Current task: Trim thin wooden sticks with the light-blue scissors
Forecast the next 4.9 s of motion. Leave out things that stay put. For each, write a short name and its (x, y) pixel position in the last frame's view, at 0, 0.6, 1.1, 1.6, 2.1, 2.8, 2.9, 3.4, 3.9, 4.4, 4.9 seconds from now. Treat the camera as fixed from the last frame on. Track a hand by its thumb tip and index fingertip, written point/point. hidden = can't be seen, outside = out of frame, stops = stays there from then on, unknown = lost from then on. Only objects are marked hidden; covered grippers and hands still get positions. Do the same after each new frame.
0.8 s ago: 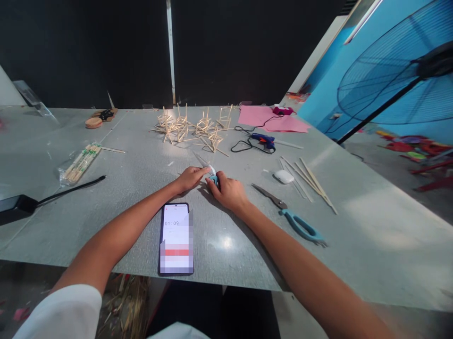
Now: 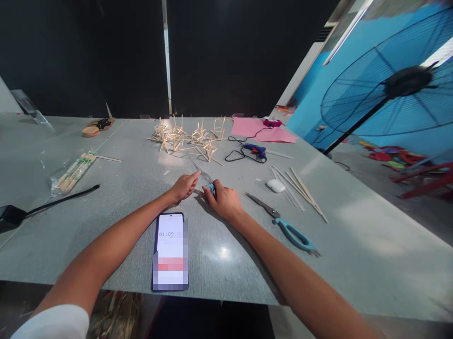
light-blue scissors: (207, 181) (208, 180) (218, 175) (208, 183) (211, 184) (211, 183) (211, 184) (211, 181) (220, 174) (209, 181) (248, 172)
thin wooden stick: hidden hidden hidden hidden (200, 180) (201, 182) (201, 181) (198, 176) (195, 172) (200, 191) (200, 190)
left hand: (202, 171)/(190, 184) (200, 172)/(190, 185) (190, 180)/(189, 185) (190, 174)/(191, 177) (199, 183)/(194, 193) (202, 182)/(199, 192) (202, 181)/(199, 191) (202, 176)/(194, 187) (201, 182)/(189, 184) (197, 190)/(188, 185) (197, 190)/(187, 186)
right hand: (204, 188)/(211, 189) (206, 187)/(213, 187) (215, 182)/(218, 189) (207, 188)/(214, 192) (207, 187)/(213, 186) (207, 187)/(215, 186) (208, 186)/(216, 185) (206, 184)/(216, 184) (219, 176)/(225, 179) (205, 185)/(214, 186) (240, 167)/(244, 176)

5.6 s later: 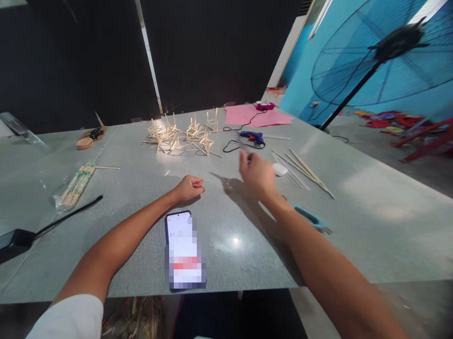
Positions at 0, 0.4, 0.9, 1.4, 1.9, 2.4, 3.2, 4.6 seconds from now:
light-blue scissors: (248, 155) (212, 178) (255, 151) (212, 180) (212, 178) (236, 161) (210, 179) (215, 173)
right hand: (236, 159)/(241, 169) (209, 182)/(219, 182) (242, 158)/(247, 169) (209, 182)/(219, 182) (207, 182)/(217, 183) (233, 161)/(240, 168) (206, 184)/(215, 185) (228, 163)/(232, 174)

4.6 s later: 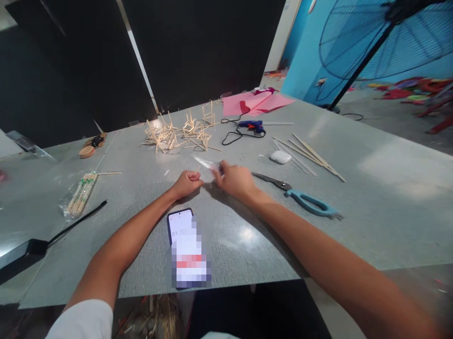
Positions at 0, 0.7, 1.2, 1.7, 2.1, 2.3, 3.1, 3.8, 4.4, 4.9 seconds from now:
light-blue scissors: (213, 168) (212, 173) (212, 175) (215, 171) (212, 176) (211, 174) (211, 173) (257, 139) (209, 178) (233, 156)
right hand: (225, 155)/(232, 166) (209, 179)/(219, 179) (215, 170)/(224, 173) (211, 174)/(220, 176) (208, 180)/(219, 180) (208, 174)/(218, 176) (208, 178)/(218, 178) (254, 142)/(255, 157) (204, 182)/(216, 180) (229, 157)/(235, 166)

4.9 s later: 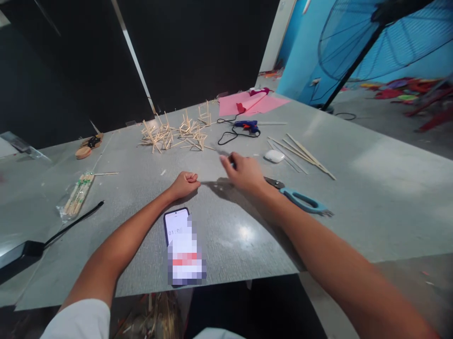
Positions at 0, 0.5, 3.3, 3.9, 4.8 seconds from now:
light-blue scissors: (228, 157) (209, 173) outside outside outside
thin wooden stick: (202, 184) (202, 185) outside outside outside
left hand: (200, 186)/(189, 183) (200, 184)/(190, 182) outside unknown
right hand: (224, 158)/(231, 166) (206, 179)/(216, 178) outside outside outside

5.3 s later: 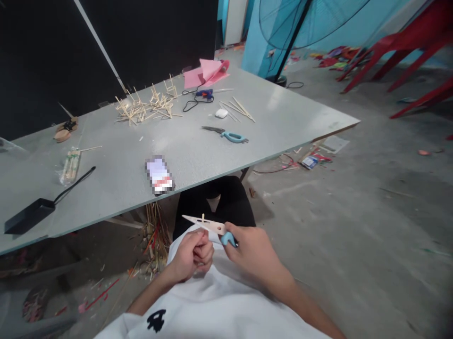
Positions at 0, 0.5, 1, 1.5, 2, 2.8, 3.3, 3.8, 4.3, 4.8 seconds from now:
light-blue scissors: (217, 229) (273, 184) (215, 235) (253, 211) (215, 229) (218, 226) (216, 229) (220, 226) (246, 196) (217, 234)
thin wooden stick: (202, 221) (209, 246) (206, 236) (203, 227) (204, 223) (200, 221) (202, 220) (206, 224) (217, 255) (205, 225)
left hand: (204, 228)/(198, 246) (210, 256)/(197, 274) (200, 237)/(194, 259) (202, 235)/(195, 256) (202, 232)/(197, 253) (200, 225)/(200, 239) (201, 228)/(196, 247) (203, 229)/(201, 244) (210, 251)/(204, 266) (201, 232)/(199, 249)
right hand: (233, 238)/(230, 239) (260, 200)/(264, 213) (229, 246)/(226, 247) (245, 209)/(250, 221) (225, 240)/(225, 244) (227, 232)/(222, 232) (225, 238)/(221, 239) (232, 235)/(227, 234) (242, 209)/(242, 215) (227, 242)/(220, 241)

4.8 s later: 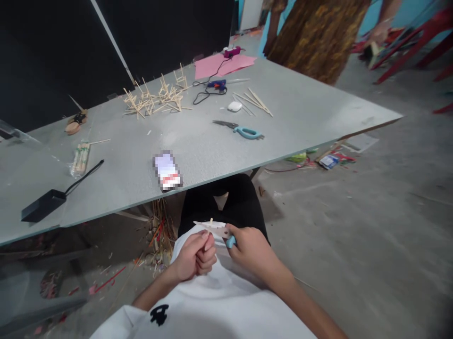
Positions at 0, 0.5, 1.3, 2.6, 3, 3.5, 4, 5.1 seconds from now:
light-blue scissors: (223, 233) (271, 207) (230, 231) (243, 216) (223, 230) (232, 224) (239, 202) (236, 227)
thin wooden stick: (211, 225) (217, 240) (213, 235) (213, 228) (210, 226) (210, 223) hidden (213, 223)
left hand: (207, 232)/(204, 249) (215, 244)/(210, 262) (215, 242)/(210, 259) (210, 231)/(210, 248) (207, 231)/(206, 248) (208, 227)/(205, 243) (219, 252)/(208, 267) (212, 230)/(209, 246)
right hand: (233, 242)/(225, 240) (249, 201)/(256, 218) (232, 221)/(235, 232) (245, 219)/(246, 227) (231, 238)/(226, 239) (232, 229)/(231, 235) (241, 212)/(241, 219) (240, 234)/(238, 238)

